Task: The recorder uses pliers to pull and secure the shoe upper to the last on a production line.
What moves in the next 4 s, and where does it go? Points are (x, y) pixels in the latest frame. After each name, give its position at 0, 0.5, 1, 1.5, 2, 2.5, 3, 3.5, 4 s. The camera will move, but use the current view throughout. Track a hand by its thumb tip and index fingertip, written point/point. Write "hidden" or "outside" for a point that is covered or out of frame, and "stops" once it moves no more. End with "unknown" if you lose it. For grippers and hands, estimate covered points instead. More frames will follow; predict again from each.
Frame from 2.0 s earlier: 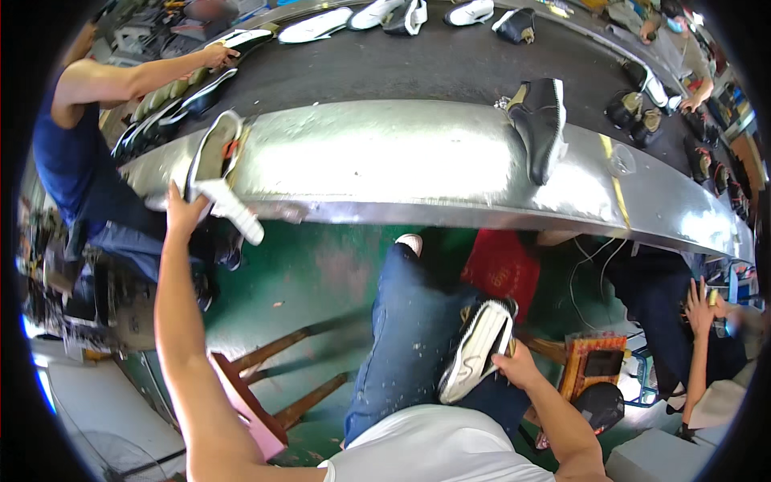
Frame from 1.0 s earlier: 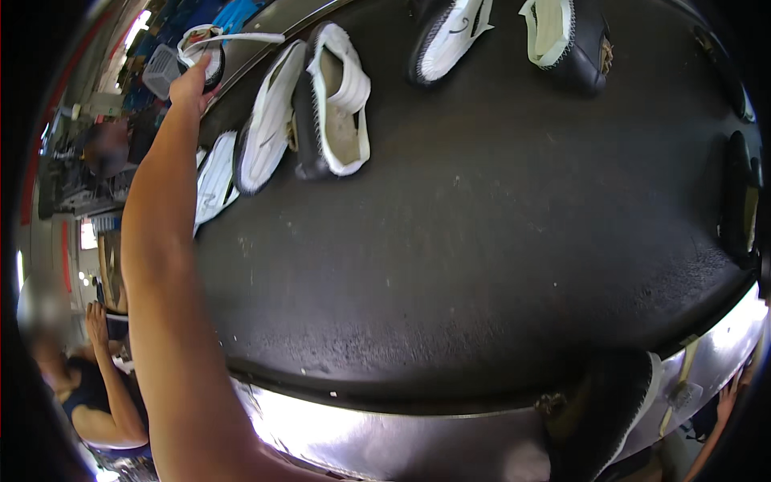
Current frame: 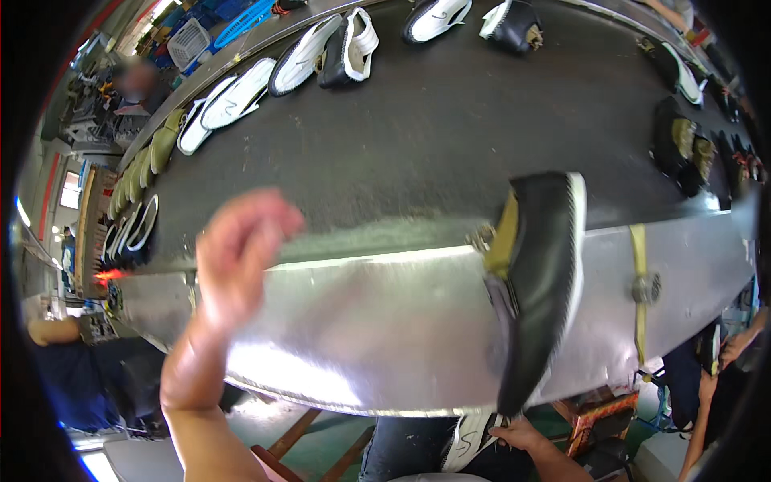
metal lasting pliers: (501, 424) (516, 420) (575, 410) hidden hidden hidden hidden (513, 387) (519, 453)
black shoe with white insole marked S: (470, 441) (482, 435) (483, 449) (491, 445) hidden hidden hidden (496, 443) (484, 450)
left hand: (281, 235)/(284, 210) (472, 443)/(460, 417) (472, 455)/(464, 429) (294, 88)/(301, 88) (285, 1)/(265, 9) (269, 13)/(266, 19) (238, 271)/(270, 260) (487, 459)/(478, 421) (465, 454)/(468, 446)
right hand: (490, 432)/(492, 427) (498, 437)/(502, 427) (546, 431)/(559, 415) (504, 403)/(505, 388) (424, 353)/(426, 344) (415, 336)/(418, 330) (463, 364)/(465, 352) (509, 411)/(518, 399) (513, 472)/(519, 460)

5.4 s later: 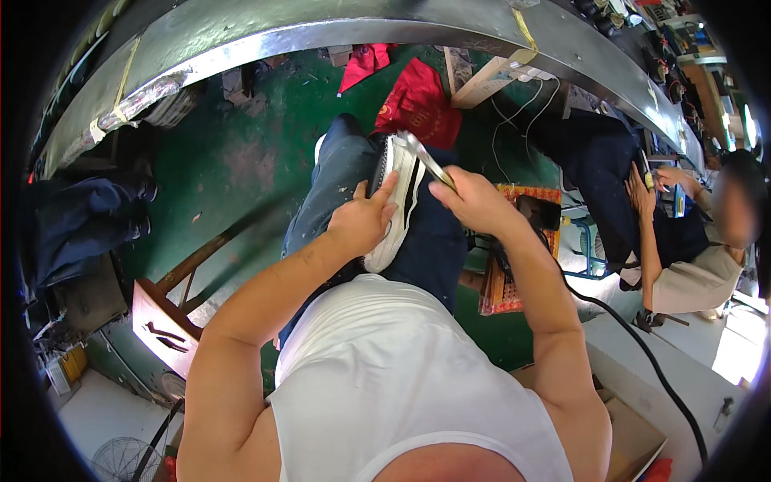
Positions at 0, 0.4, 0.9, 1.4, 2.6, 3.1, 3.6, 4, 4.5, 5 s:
metal lasting pliers: (428, 161) (461, 138) (632, 59) (413, 225) (410, 224) (427, 166) (432, 184) (427, 217) (428, 234) (433, 222)
black shoe with white insole marked S: (394, 202) (396, 195) (370, 193) (388, 214) (388, 211) (391, 214) (382, 213) (384, 215) (378, 208) outside
left hand: (390, 206)/(390, 171) (385, 247)/(357, 187) (398, 150)/(379, 113) (364, 209)/(357, 215) (374, 216)/(382, 180) (379, 218)/(389, 187) (373, 245)/(354, 193) (375, 242)/(359, 190) (378, 177)/(363, 174) outside
right hand: (431, 193)/(442, 196) (462, 147)/(453, 158) (612, 67)/(585, 55) (430, 258)/(430, 254) (407, 238)/(403, 246) (423, 196)/(429, 211) (437, 209)/(434, 219) (410, 251)/(416, 252) (431, 239)/(416, 253) (439, 225)/(422, 240)

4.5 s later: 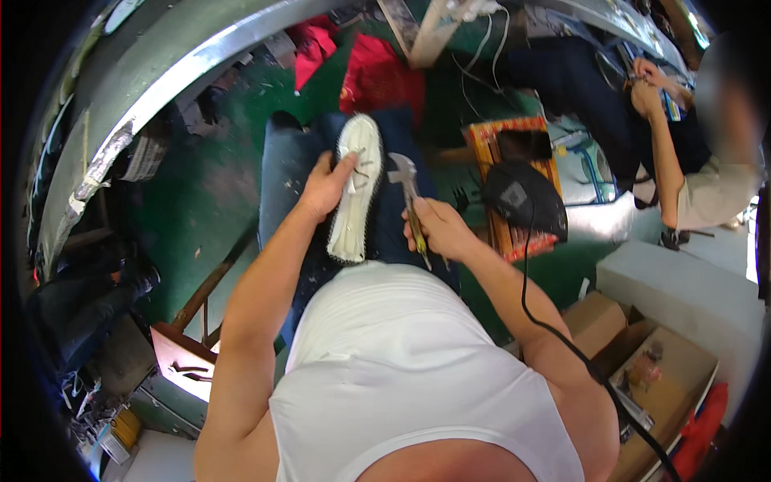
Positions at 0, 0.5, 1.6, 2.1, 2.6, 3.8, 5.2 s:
metal lasting pliers: (410, 199) (415, 187) (410, 180) (414, 146) (411, 137) (388, 183) (397, 154)
black shoe with white insole marked S: (355, 188) outside outside outside outside outside outside
black shoe with white insole marked S: outside outside outside (359, 190) (369, 165) (344, 190) (355, 195)
left hand: (344, 157)/(333, 160) outside outside (338, 202)/(311, 192) outside (333, 136)/(334, 111) (334, 187)/(320, 160)
right hand: (413, 203)/(404, 222) (422, 187)/(409, 208) (421, 176)/(406, 200) (406, 168)/(403, 168) (399, 156)/(398, 154) (396, 218)/(387, 208) (403, 186)/(411, 186)

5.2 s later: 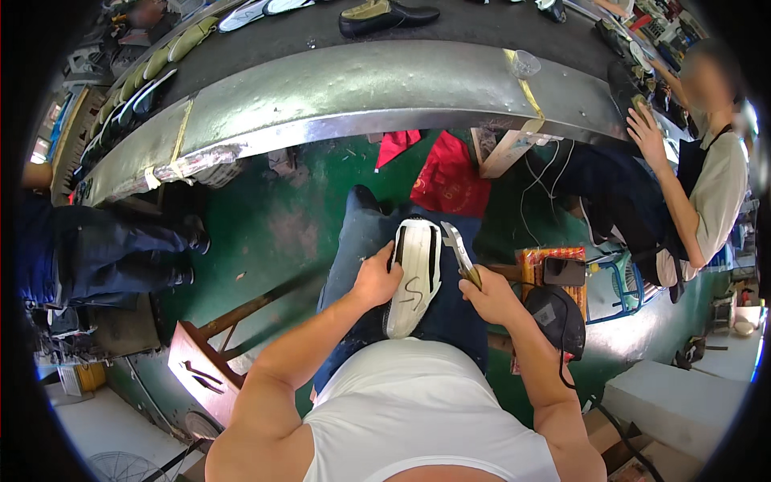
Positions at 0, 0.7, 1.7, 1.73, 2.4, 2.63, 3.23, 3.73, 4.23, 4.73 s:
metal lasting pliers: (461, 254) (427, 287) (438, 258) (438, 258) (439, 250) (482, 212) (537, 186) (437, 286) (426, 289) (431, 277)
black shoe with white insole marked S: (413, 277) (422, 271) (426, 267) (426, 266) (426, 265) (421, 264) (401, 256) (423, 278) (416, 274) (418, 273)
left hand: (399, 267)/(392, 239) (394, 270)/(394, 255) (409, 277)/(399, 246) (409, 277)/(399, 246) (419, 298)/(420, 256) (408, 312)/(387, 255) (432, 205)/(418, 188) (404, 289)/(403, 279) (401, 274)/(394, 254) (406, 280)/(393, 247)
right hand: (460, 282)/(465, 283) (452, 310)/(449, 292) (462, 274)/(459, 254) (461, 272)/(457, 252) (452, 260)/(465, 259) (485, 228)/(479, 241) (534, 222)/(518, 214) (460, 310)/(458, 297) (435, 313)/(438, 310) (435, 299)/(433, 296)

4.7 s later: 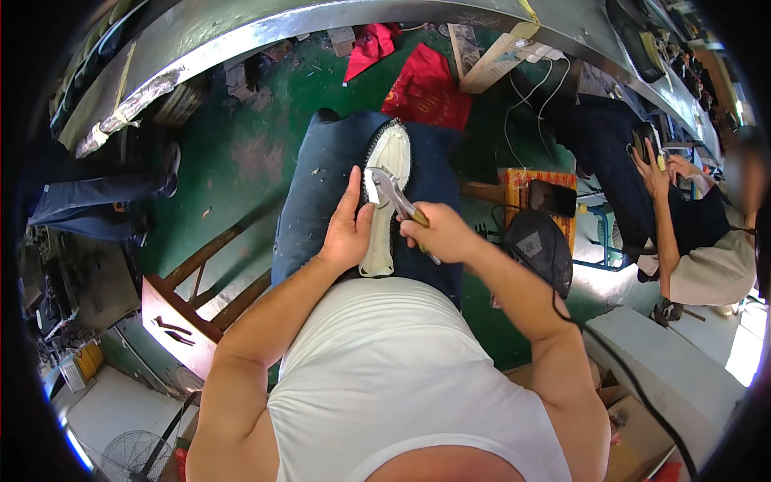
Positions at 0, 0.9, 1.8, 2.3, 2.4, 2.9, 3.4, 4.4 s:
metal lasting pliers: (400, 202) (400, 164) (588, 33) (582, 20) (581, 20) (582, 25) (572, 14) (571, 19)
black shoe with white insole marked S: (384, 199) (386, 197) outside outside stops
black shoe with white insole marked 2: hidden hidden hidden outside outside outside (176, 17) hidden
left hand: (370, 207)/(354, 169) (376, 227)/(345, 181) outside outside outside outside (136, 58)/(124, 52) outside
right hand: (404, 228)/(402, 225) (411, 184)/(432, 193) (578, 40)/(587, 44) (579, 31)/(594, 30) (580, 32)/(596, 31) (579, 35)/(594, 34) (572, 26)/(587, 26) (571, 32)/(586, 31)

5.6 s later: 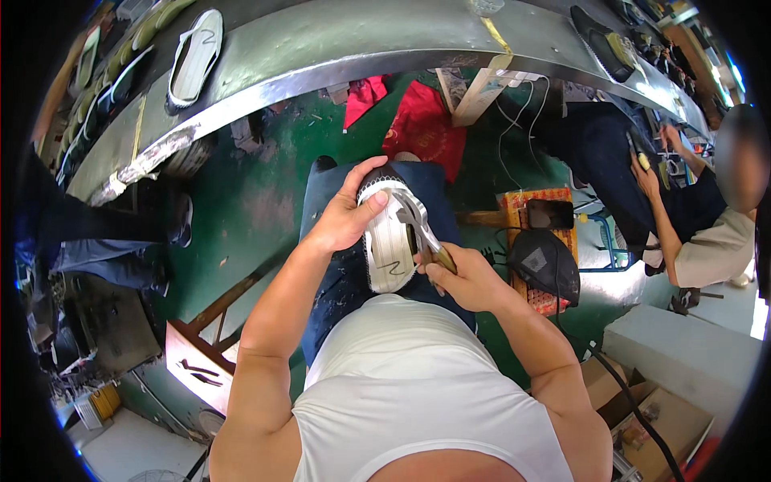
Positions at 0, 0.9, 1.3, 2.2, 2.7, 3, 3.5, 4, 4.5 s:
metal lasting pliers: (423, 231) (415, 226) (416, 225) (416, 211) (420, 210) (439, 177) (458, 204) (413, 249) (417, 216)
black shoe with white insole marked 2: (388, 231) (382, 237) (385, 238) (392, 233) (400, 230) (399, 228) (393, 225) (407, 227) (406, 221)
left hand: (387, 193)/(384, 159) (374, 202)/(370, 170) (375, 196)/(371, 167) (370, 202)/(390, 161) (393, 175)/(393, 163) (395, 189)/(398, 168) (376, 247)/(375, 204) (379, 249)/(374, 224) (385, 232)/(380, 205)
right hand: (429, 268)/(423, 262) (417, 255)/(411, 253) (419, 254)/(411, 250) (430, 235)/(432, 223) (440, 238)/(443, 230) (437, 207)/(442, 213) (449, 236)/(460, 226) (447, 263)/(443, 236) (443, 234)/(447, 226)

